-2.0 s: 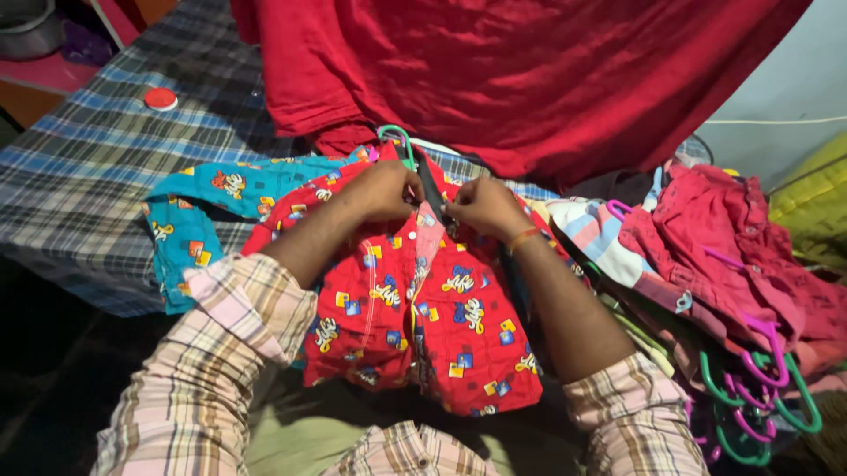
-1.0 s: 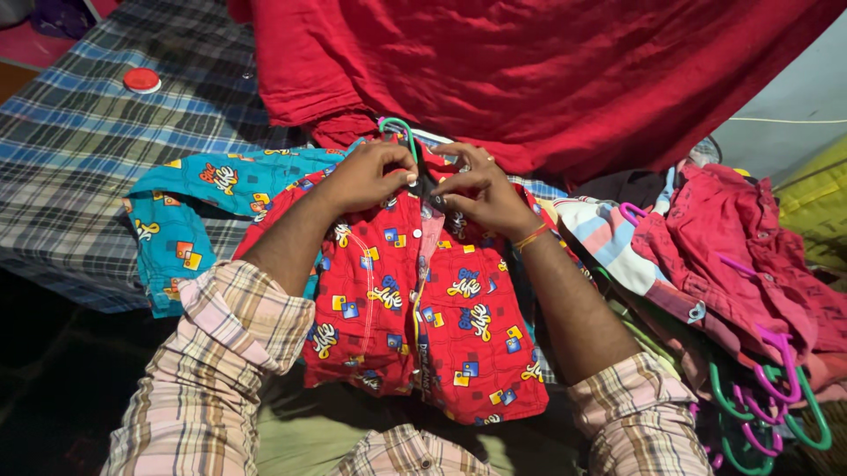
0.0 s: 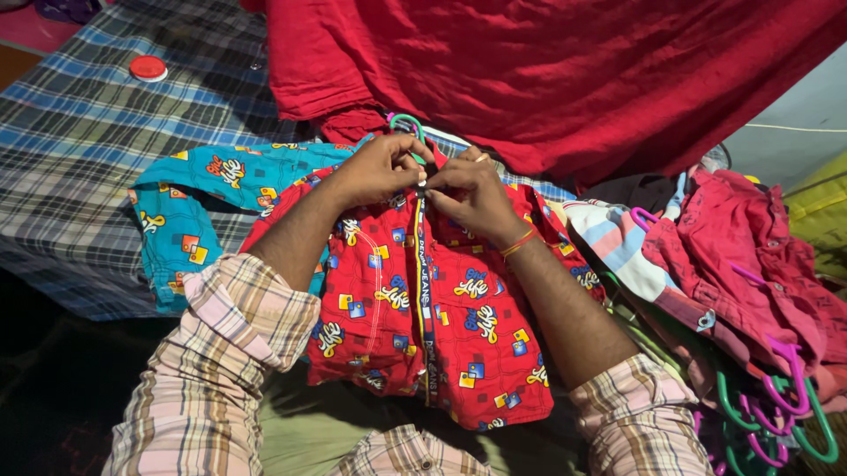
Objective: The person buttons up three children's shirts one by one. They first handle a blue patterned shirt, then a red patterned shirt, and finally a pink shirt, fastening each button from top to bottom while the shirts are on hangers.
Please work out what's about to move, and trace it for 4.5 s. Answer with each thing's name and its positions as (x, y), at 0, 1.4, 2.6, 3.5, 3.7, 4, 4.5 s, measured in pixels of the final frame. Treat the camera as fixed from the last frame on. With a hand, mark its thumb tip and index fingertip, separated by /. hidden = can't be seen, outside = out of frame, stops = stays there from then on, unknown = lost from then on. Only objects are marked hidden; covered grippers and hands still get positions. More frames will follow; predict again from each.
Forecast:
left hand: (422, 175)/(429, 164) (419, 184)/(433, 163) (427, 177)/(430, 159) (413, 236)/(409, 230) (419, 236)/(410, 232) (416, 226)/(411, 229) (421, 222)/(417, 229)
right hand: (431, 196)/(429, 187) (433, 192)/(433, 183) (421, 210)/(451, 209) (439, 232)/(436, 233) (436, 225)/(435, 229) stops

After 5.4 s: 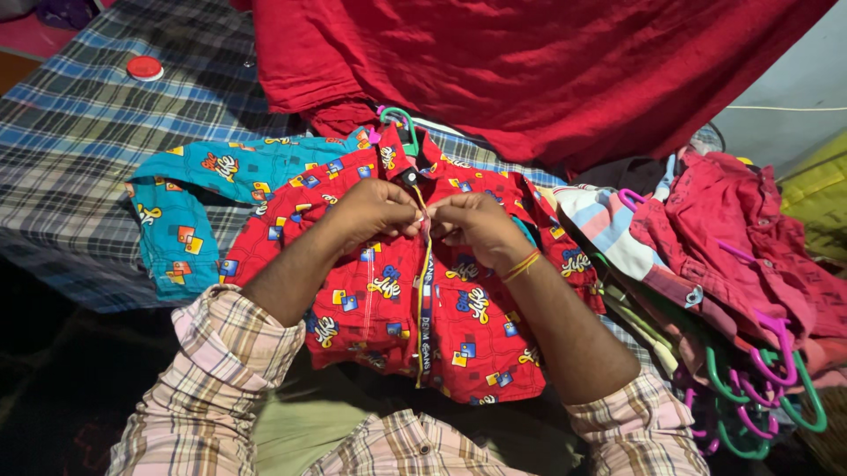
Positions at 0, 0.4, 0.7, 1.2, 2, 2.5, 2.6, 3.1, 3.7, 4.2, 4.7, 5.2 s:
red patterned shirt on green hanger: (418, 268) (419, 268) (419, 270) (418, 270) (420, 269) (414, 268) (411, 269) (416, 248) stops
left hand: (415, 214)/(416, 219) (422, 210)/(415, 214) (421, 210)/(412, 205) (420, 216)/(410, 202) (418, 216)/(413, 200) (420, 211)/(410, 198) (422, 213)/(413, 204) (423, 277)/(419, 269) (420, 281)/(416, 278) stops
right hand: (436, 210)/(431, 217) (426, 217)/(427, 221) (427, 220)/(424, 222) (426, 219)/(426, 223) (435, 213)/(435, 220) (403, 301)/(428, 290) (411, 304)/(429, 292) (456, 276)/(454, 276) (448, 277)/(448, 275) (438, 278)/(435, 279) stops

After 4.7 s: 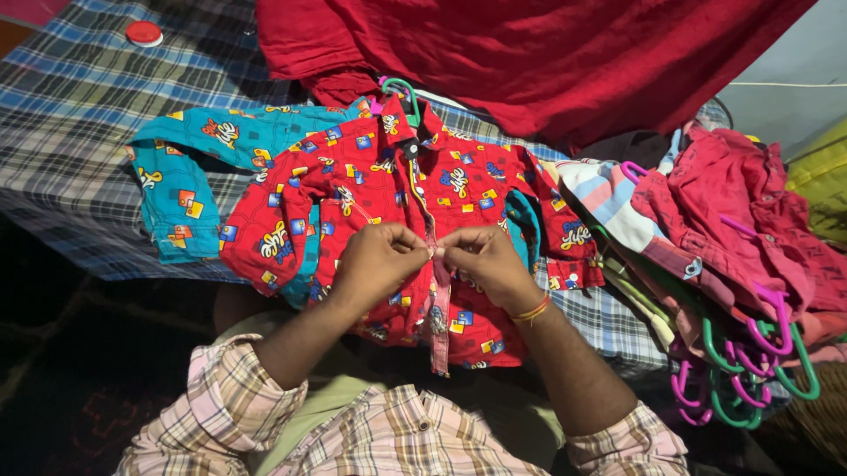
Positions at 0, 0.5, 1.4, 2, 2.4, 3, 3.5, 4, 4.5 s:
red patterned shirt on green hanger: (418, 219) (418, 219) (413, 221) (412, 220) (418, 230) (417, 238) (417, 235) (418, 226) (416, 223)
left hand: (427, 253)/(418, 255) (428, 254)/(422, 253) (417, 254)/(416, 248) (422, 262)/(418, 248) (421, 249)/(414, 232) (412, 307)/(401, 309) (426, 323)/(411, 314) (433, 266)/(434, 272) (448, 255)/(447, 264)
right hand: (442, 251)/(436, 253) (439, 254)/(435, 254) (431, 265)/(433, 262) (436, 257)/(435, 263) (446, 249)/(450, 255) (418, 326)/(436, 322) (445, 300)/(445, 308) (491, 256)/(487, 263) (463, 253)/(464, 262)

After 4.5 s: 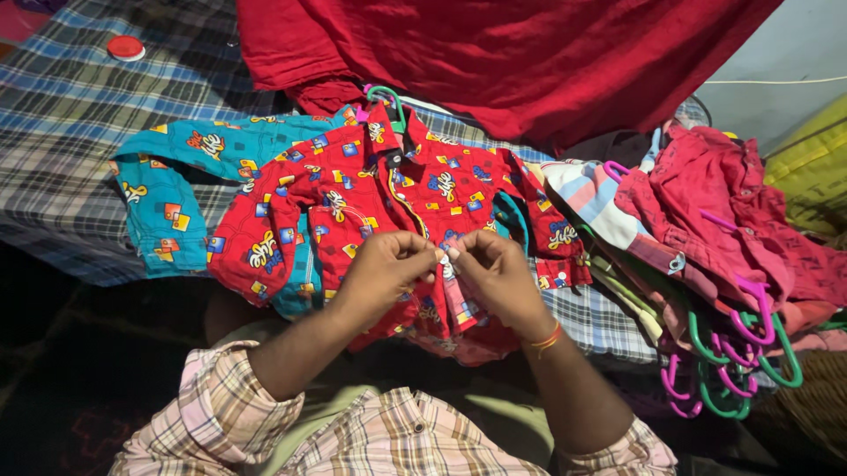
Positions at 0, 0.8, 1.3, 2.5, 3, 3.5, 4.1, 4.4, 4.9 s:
left hand: (438, 253)/(437, 262) (438, 253)/(438, 261) (436, 253)/(435, 261) (432, 260)/(433, 263) (429, 264)/(416, 249) (430, 267)/(420, 251) (431, 271)/(416, 256) (434, 279)/(423, 262) (433, 280)/(424, 264)
right hand: (452, 249)/(454, 259) (454, 256)/(449, 259) (455, 259)/(445, 258) (437, 270)/(441, 265) (438, 276)/(442, 271) (442, 280)/(446, 271) (442, 280)/(445, 280) (443, 288)/(448, 282) (447, 279)/(445, 282)

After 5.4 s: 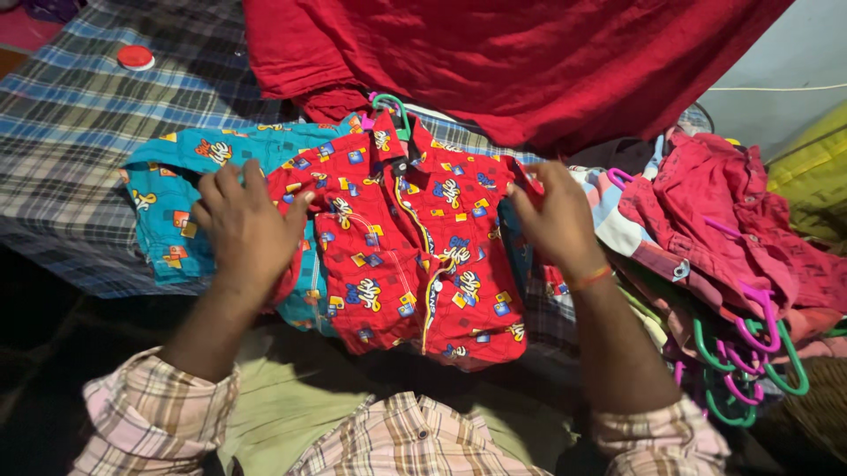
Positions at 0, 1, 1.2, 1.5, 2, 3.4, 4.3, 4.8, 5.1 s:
red patterned shirt on green hanger: (417, 245) (405, 225) (411, 229) (403, 226) (400, 232) (390, 243) (367, 230) stops
left hand: (309, 200)/(267, 175) (256, 166)/(254, 159) (281, 154)/(287, 162) (287, 121)/(277, 142) (339, 206)/(308, 198) (270, 151)/(241, 155) (239, 141)/(205, 140) (313, 177)/(277, 122) (300, 195)/(255, 125)
right hand: (512, 189)/(528, 173) (518, 156)/(520, 147) (523, 128)/(523, 117) (447, 235)/(473, 202) (480, 308)/(474, 301) (454, 148)/(456, 143) (446, 132)/(456, 127) (422, 167)/(441, 129) (452, 176)/(481, 145)

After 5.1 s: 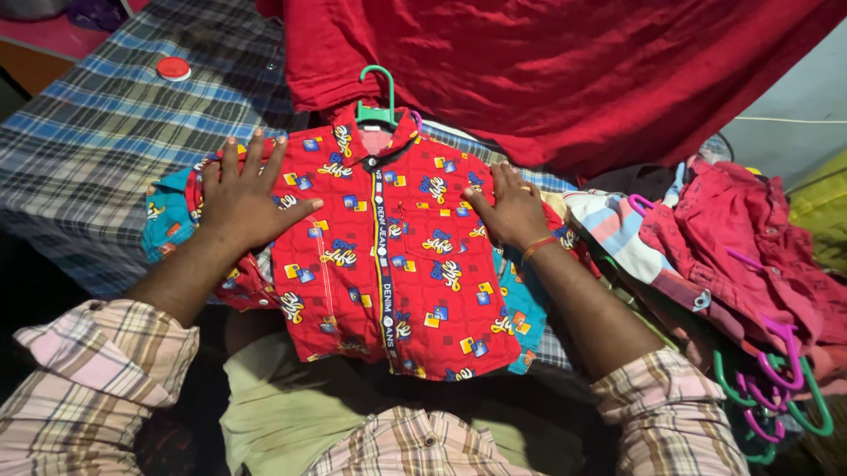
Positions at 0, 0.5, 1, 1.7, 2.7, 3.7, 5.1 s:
red patterned shirt on green hanger: (386, 245) (397, 242) (400, 238) (429, 236) stops
pink shirt on purple hanger: (741, 254) (741, 254) (741, 254) (741, 254) (766, 231) (643, 215) outside
left hand: (318, 209)/(278, 139) (366, 231)/(332, 160) (366, 242)/(335, 168) (433, 263)/(433, 236) (433, 278)/(438, 251) (555, 247)/(545, 215) outside
right hand: (468, 196)/(498, 166) (446, 215)/(474, 163) (448, 213)/(476, 161) (754, 273)/(777, 254) (812, 272)/(798, 272) (557, 181)/(553, 185) outside

